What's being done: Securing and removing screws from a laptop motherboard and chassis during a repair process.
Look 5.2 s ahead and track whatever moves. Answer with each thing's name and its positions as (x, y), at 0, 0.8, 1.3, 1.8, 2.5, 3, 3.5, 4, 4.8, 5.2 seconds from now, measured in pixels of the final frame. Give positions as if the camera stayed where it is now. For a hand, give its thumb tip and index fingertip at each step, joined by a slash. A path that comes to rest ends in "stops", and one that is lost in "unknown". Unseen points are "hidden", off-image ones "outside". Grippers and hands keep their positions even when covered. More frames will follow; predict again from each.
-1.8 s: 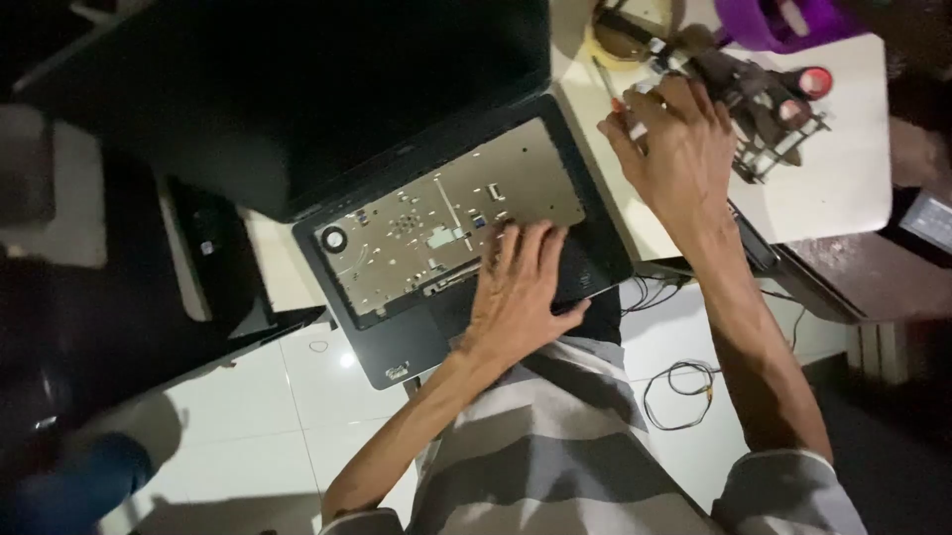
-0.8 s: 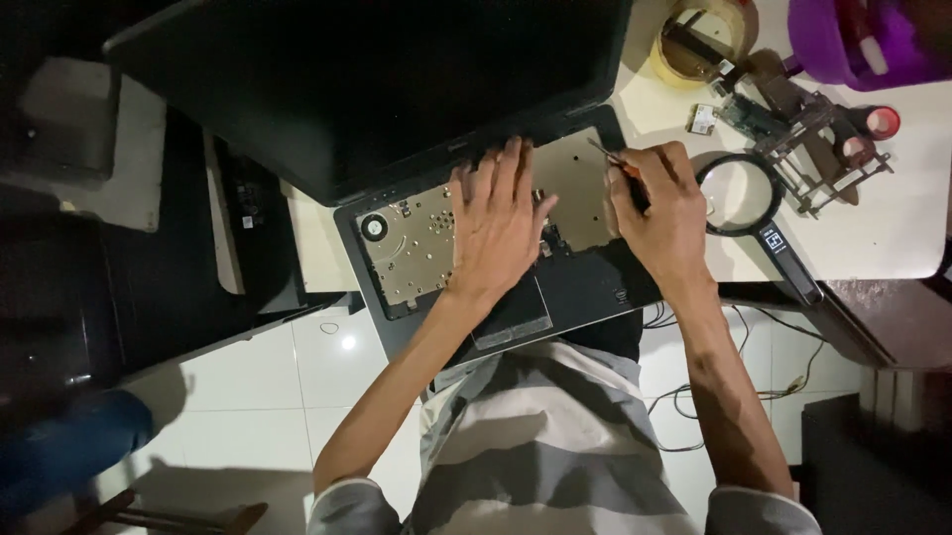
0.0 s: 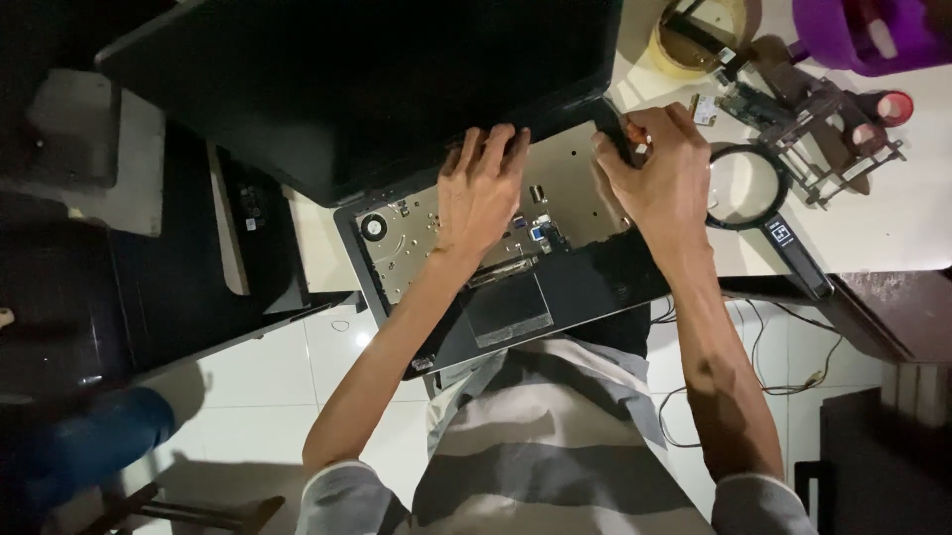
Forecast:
small screwdriver with orange and black handle: (634, 134) (606, 152) (551, 188) (578, 180) (567, 148) (570, 148) (615, 131) (660, 116) (601, 133) (637, 123)
left hand: (513, 152)/(525, 138) (497, 160)/(501, 148) (487, 168)/(495, 152) (496, 184)/(497, 145) (430, 237)/(400, 198) (484, 211)/(460, 166) (487, 215)/(471, 169) (536, 216)/(497, 154) (514, 194)/(498, 154) (496, 162)/(507, 142)
right hand: (604, 138)/(628, 131) (611, 157)/(606, 132) (549, 204)/(551, 188) (562, 180)/(560, 165) (582, 156)/(573, 143) (589, 157)/(577, 143) (633, 128)/(625, 132) (603, 151)/(643, 138) (579, 152)/(594, 121) (630, 106)/(639, 113)

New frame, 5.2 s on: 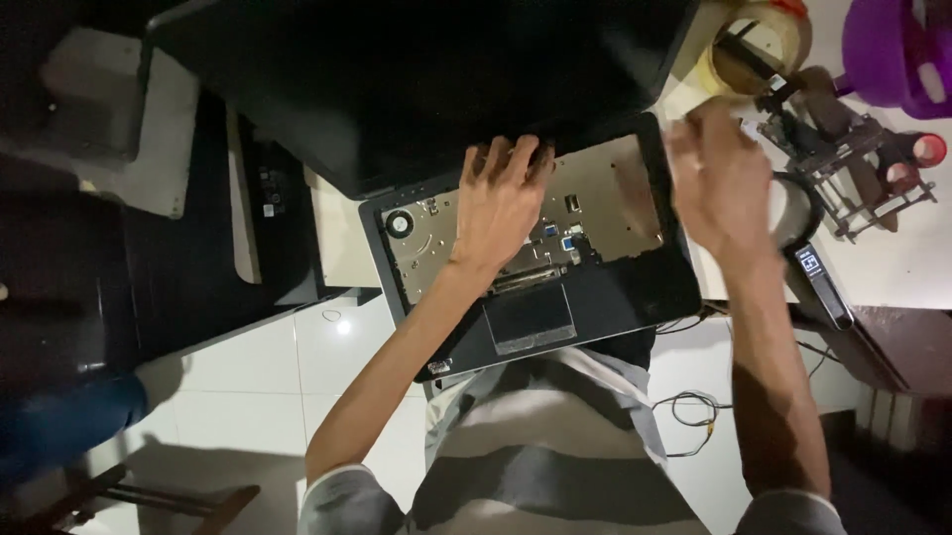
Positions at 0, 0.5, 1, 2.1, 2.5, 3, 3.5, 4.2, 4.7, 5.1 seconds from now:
black Dell laptop with keyboard removed: (491, 156) (482, 160) (481, 153) (477, 149) (481, 150) (487, 151) (494, 153) (511, 151) (509, 154) (494, 161)
small screwdriver with orange and black handle: (683, 140) (747, 130) (768, 107) (741, 116) (741, 121) (657, 102) (635, 98) (596, 110) (619, 122) (596, 189)
left hand: (530, 165)/(545, 146) (554, 156)/(546, 137) (613, 159)/(616, 132) (582, 168)/(644, 117) (563, 154)/(609, 124) (545, 179)/(537, 147) (529, 170)/(532, 136) (536, 166)/(535, 149) (489, 196)/(500, 168) (479, 191)/(471, 176)
right hand: (681, 123)/(682, 130) (742, 128)/(739, 122) (770, 105)/(751, 106) (736, 98)/(744, 91) (732, 116)/(737, 115) (645, 96)/(646, 90) (618, 97)/(623, 100) (588, 107)/(594, 108) (608, 118)/(615, 119) (583, 189)/(593, 188)

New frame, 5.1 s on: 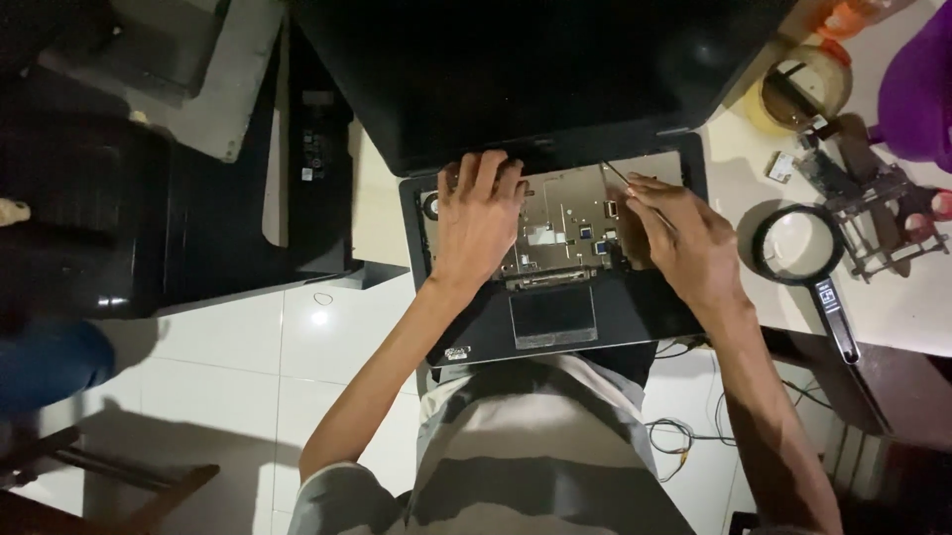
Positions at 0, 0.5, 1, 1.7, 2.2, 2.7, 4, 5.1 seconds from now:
small screwdriver with orange and black handle: (640, 196) (629, 194) (625, 194) (610, 187) (607, 177) (607, 166) hidden hidden
left hand: (522, 183)/(518, 167) (524, 182)/(519, 160) (526, 178)/(518, 160) (547, 186)/(559, 162) (576, 156)/(573, 151) (571, 151)/(584, 143) (525, 166)/(528, 142) (415, 145)/(373, 107)
right hand: (626, 196)/(638, 195) (617, 205)/(624, 202) (625, 209)/(626, 205) (612, 208)/(613, 198) (611, 195)/(615, 194) (616, 188)/(616, 188) (702, 153)/(701, 149) (722, 21)/(726, 77)

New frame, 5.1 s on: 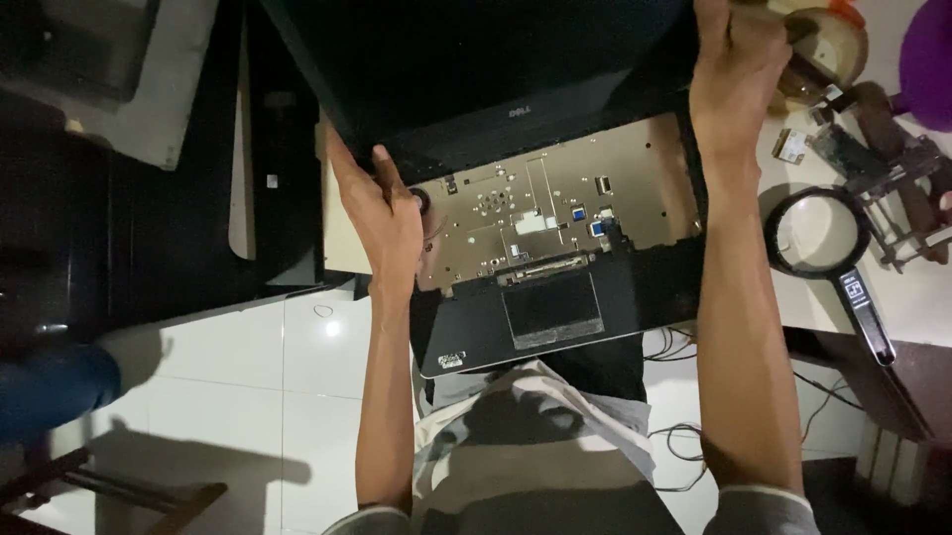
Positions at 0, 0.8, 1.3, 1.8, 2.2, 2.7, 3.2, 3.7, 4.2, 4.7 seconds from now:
black Dell laptop with keyboard removed: (528, 149) (527, 148) (531, 149) (518, 149) (518, 142) (514, 139) (512, 137) (511, 127) (520, 131) (533, 125)
small screwdriver with orange and black handle: hidden hidden hidden (699, 170) (684, 175) (677, 173) (663, 168) (676, 176) (670, 165) (682, 165)
left hand: (379, 150)/(331, 112) (392, 153)/(325, 117) (540, 134)/(536, 110) (593, 138)/(600, 119) (602, 134)/(608, 115) (614, 131)/(604, 119) (611, 134)/(601, 117) (603, 134)/(601, 119) (591, 158)/(601, 136) (634, 139)/(624, 140)
right hand: outside/(720, 57) outside/(696, 42) (755, 34)/(726, 50) (691, 181)/(692, 162) (681, 179)/(681, 157) (672, 176)/(668, 160) (659, 184)/(659, 163) (663, 170)/(661, 159) (668, 175)/(671, 153) (687, 174)/(686, 165)

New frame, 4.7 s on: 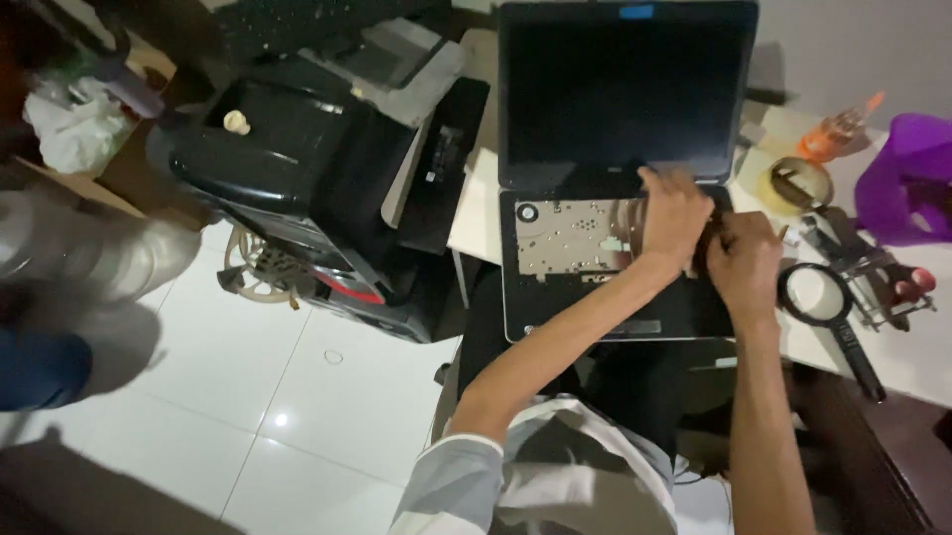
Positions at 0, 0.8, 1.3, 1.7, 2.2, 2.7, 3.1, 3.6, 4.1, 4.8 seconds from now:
small screwdriver with orange and black handle: (717, 226) (726, 229) (721, 223) (721, 218) (684, 211) (666, 213) (655, 211) (652, 199) (652, 205) (644, 210)
left hand: (687, 198)/(680, 199) (682, 185)/(673, 189) (681, 177)/(678, 179) (650, 192)/(656, 177) (637, 192)/(648, 174) (619, 189)/(626, 171) (603, 189)/(610, 173) (592, 191)/(608, 171) (596, 188)/(611, 172) (585, 193)/(613, 178)
right hand: (720, 233)/(720, 227) (734, 236)/(735, 246) (730, 227)/(733, 242) (714, 215)/(717, 207) (683, 211)/(683, 198) (669, 214)/(667, 201) (655, 214)/(656, 201) (654, 205)/(646, 192) (653, 213)/(654, 202) (643, 213)/(644, 205)

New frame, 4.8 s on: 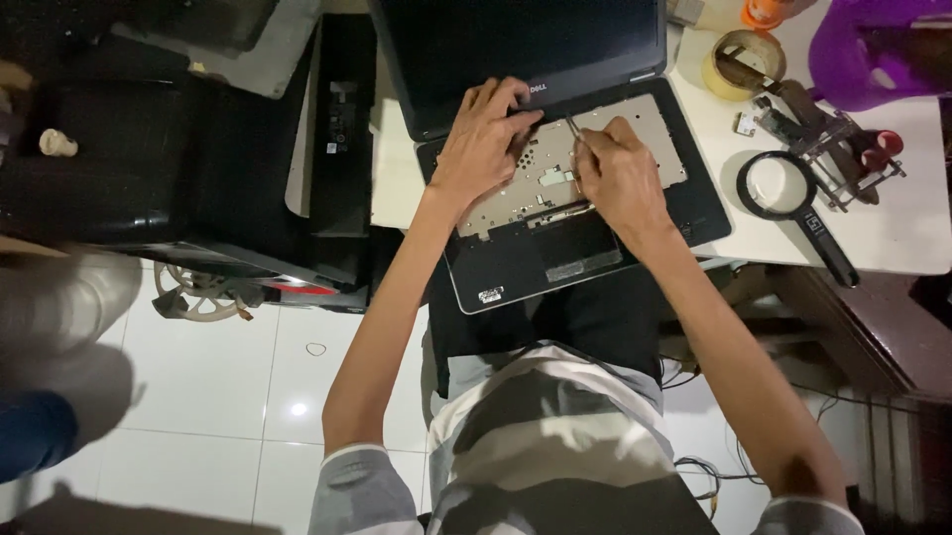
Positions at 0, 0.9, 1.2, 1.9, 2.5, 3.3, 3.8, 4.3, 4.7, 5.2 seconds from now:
small screwdriver with orange and black handle: (582, 141) (556, 148) (575, 135) hidden hidden (702, 95) (689, 88) (682, 96) (702, 90) (735, 88)
left hand: (514, 135)/(540, 111) (438, 102)/(385, 60) (434, 102)/(381, 65) (432, 107)/(383, 66) (538, 117)/(539, 106) (568, 114)/(559, 94) (560, 105)/(563, 105) (562, 121)/(567, 104) (561, 111)/(565, 97) (595, 96)/(599, 86)
right hand: (580, 146)/(580, 135) (559, 152)/(552, 140) (580, 141)/(574, 128) (573, 122)/(577, 131) (584, 98)/(590, 95) (720, 94)/(695, 68) (711, 83)/(686, 82) (692, 91)/(689, 92) (708, 87)/(702, 90) (750, 86)/(735, 90)

